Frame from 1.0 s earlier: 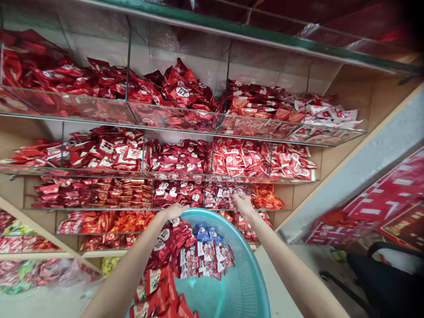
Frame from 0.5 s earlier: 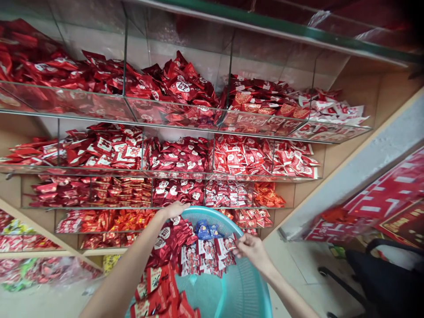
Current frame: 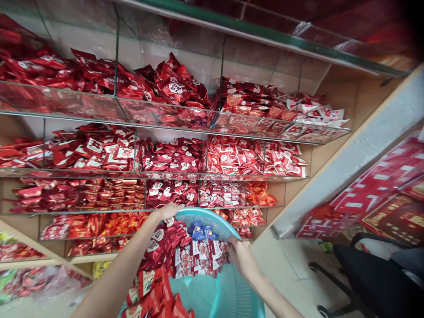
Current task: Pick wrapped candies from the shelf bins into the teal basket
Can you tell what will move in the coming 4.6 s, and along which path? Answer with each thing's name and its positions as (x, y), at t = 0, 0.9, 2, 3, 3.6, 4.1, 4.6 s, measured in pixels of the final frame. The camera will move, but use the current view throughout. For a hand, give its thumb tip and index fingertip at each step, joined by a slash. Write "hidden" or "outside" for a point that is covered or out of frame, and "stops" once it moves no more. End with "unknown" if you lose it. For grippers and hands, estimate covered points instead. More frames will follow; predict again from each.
bunch of red and white wrapped candies: hidden hidden (212, 225) (214, 240) (223, 239) (211, 236) (204, 241)
right hand: (233, 248)/(227, 247) (218, 194)/(211, 189) (219, 217)/(212, 210) (213, 242)/(218, 233) (223, 236)/(224, 231) (209, 239)/(210, 233) (203, 241)/(202, 238)

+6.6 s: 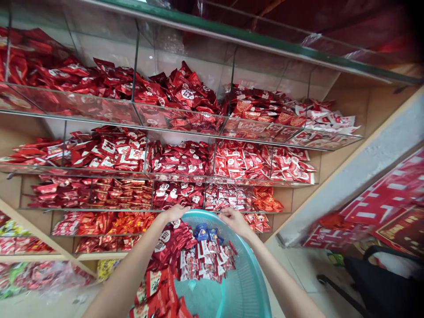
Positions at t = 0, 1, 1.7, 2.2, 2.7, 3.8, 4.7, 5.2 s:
teal plastic basket: hidden (202, 276) (202, 284) (201, 284) (201, 283) (201, 284) (202, 270) (201, 256)
bunch of red and white wrapped candies: hidden (220, 211) (215, 247) (202, 249) (199, 247) (193, 250) hidden hidden
right hand: (219, 217)/(219, 214) (214, 204)/(217, 207) (212, 248)/(215, 251) (205, 258)/(207, 264) (199, 251)/(204, 252) (194, 264)/(194, 250) (220, 189)/(221, 186) unknown

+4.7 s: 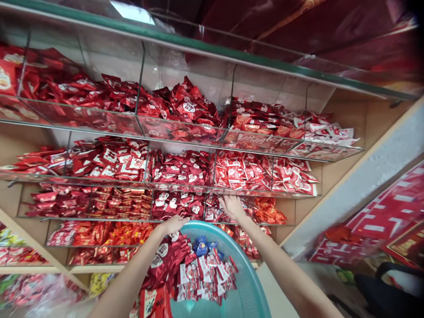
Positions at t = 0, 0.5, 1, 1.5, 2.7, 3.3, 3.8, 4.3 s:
teal plastic basket: (201, 287) (201, 272) (201, 275) (201, 279) (201, 288) (201, 289) (198, 295) (198, 303)
bunch of red and white wrapped candies: hidden hidden hidden hidden hidden (223, 205) (235, 273) (231, 312)

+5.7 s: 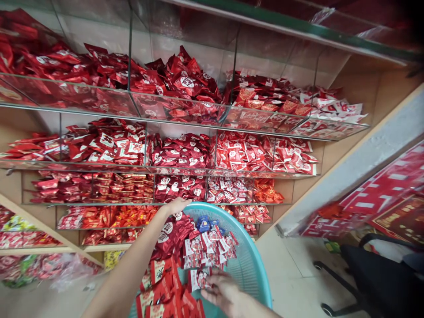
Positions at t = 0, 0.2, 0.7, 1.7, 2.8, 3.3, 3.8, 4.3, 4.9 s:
bunch of red and white wrapped candies: (199, 279) (198, 272) (209, 275) (236, 236) (233, 238) (232, 240) (232, 243) (231, 244) hidden
right hand: (206, 278)/(211, 271) (206, 274)/(209, 265) (219, 269)/(220, 266) (236, 232)/(236, 225) (237, 235)/(235, 227) (235, 246)/(233, 231) (235, 247)/(231, 232) (236, 248)/(231, 233) (223, 246)/(213, 225)

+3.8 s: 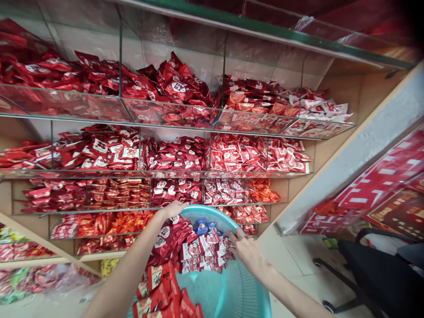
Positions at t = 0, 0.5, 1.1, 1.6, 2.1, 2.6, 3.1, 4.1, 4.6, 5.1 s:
right hand: (233, 248)/(228, 234) (234, 250)/(229, 235) (221, 248)/(210, 227) (210, 247)/(199, 229) (209, 251)/(198, 229) (219, 258)/(210, 223) (226, 249)/(215, 223) (196, 266)/(190, 236) (213, 197)/(213, 202) (213, 199)/(214, 202)

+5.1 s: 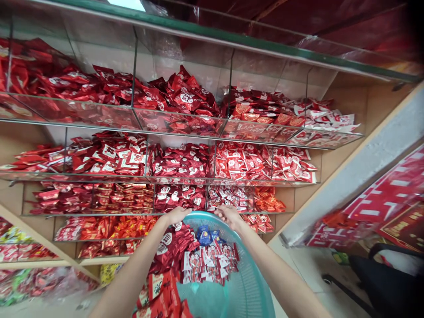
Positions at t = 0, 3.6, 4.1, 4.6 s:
teal plastic basket: (205, 281) (202, 292) (205, 289) (202, 298)
dark red and white wrapped candy: hidden (216, 291) (206, 253) (196, 217)
left hand: (195, 210)/(183, 216) (195, 212)/(185, 218) (195, 214)/(186, 220) (190, 211)/(193, 223)
right hand: (217, 206)/(217, 209) (226, 311)/(221, 307) unknown

